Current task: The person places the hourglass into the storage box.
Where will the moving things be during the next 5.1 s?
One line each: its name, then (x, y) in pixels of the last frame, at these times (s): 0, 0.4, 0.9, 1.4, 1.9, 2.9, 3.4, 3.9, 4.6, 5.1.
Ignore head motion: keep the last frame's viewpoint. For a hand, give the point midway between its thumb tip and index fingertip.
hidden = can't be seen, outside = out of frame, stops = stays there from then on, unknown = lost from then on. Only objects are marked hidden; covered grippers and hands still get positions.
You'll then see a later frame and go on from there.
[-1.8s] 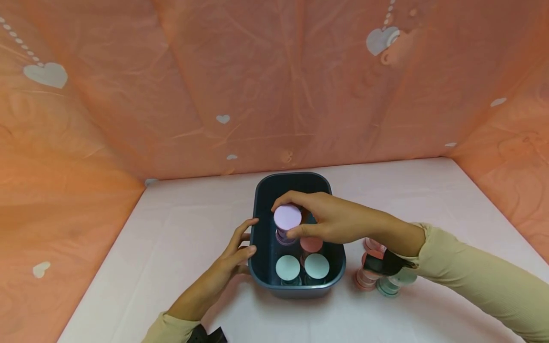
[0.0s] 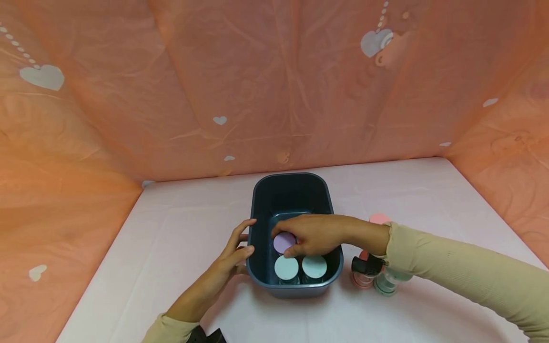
pink hourglass: (377, 224) (377, 224) (377, 224) (377, 224) (375, 231) (370, 216) (369, 216) (369, 217) (371, 214) (370, 206)
right hand: (274, 248) (287, 235) (354, 218) (377, 219) (380, 225) (369, 209) (366, 211) (365, 212) (367, 207) (365, 202)

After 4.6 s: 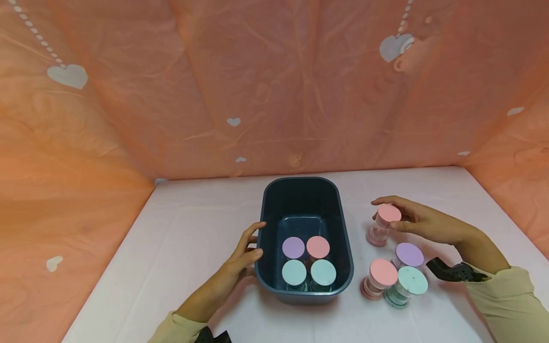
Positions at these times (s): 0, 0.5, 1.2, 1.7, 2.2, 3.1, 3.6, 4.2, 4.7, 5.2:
pink hourglass: (384, 223) (384, 214) (385, 199) (370, 190) (345, 191) (314, 207) (311, 219) (317, 228) stops
right hand: (380, 215) (378, 209) (379, 191) (366, 185) (340, 185) (308, 207) (303, 222) (307, 231) (309, 229) (346, 233)

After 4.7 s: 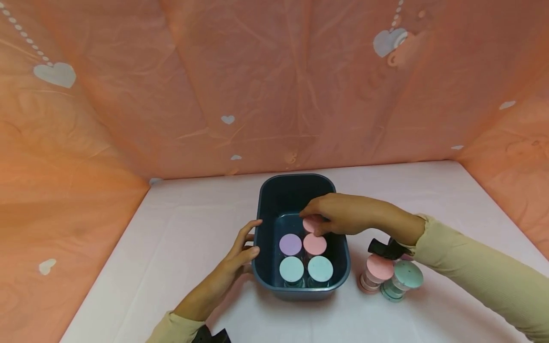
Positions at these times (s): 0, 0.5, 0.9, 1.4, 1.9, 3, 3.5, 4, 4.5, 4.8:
purple hourglass: (398, 251) (398, 251) (398, 251) (401, 251) (401, 250) (383, 224) (382, 225) (382, 226) (375, 211) (368, 205)
right hand: (305, 226) (342, 229) (394, 250) (400, 256) (399, 256) (377, 218) (379, 218) (378, 220) (372, 206) (366, 200)

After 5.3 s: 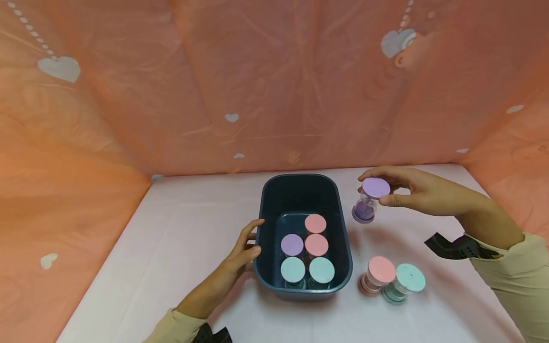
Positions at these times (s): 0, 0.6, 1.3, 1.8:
purple hourglass: (370, 199) (359, 200) (327, 201) (298, 207)
right hand: (366, 192) (354, 193) (324, 196) (291, 205)

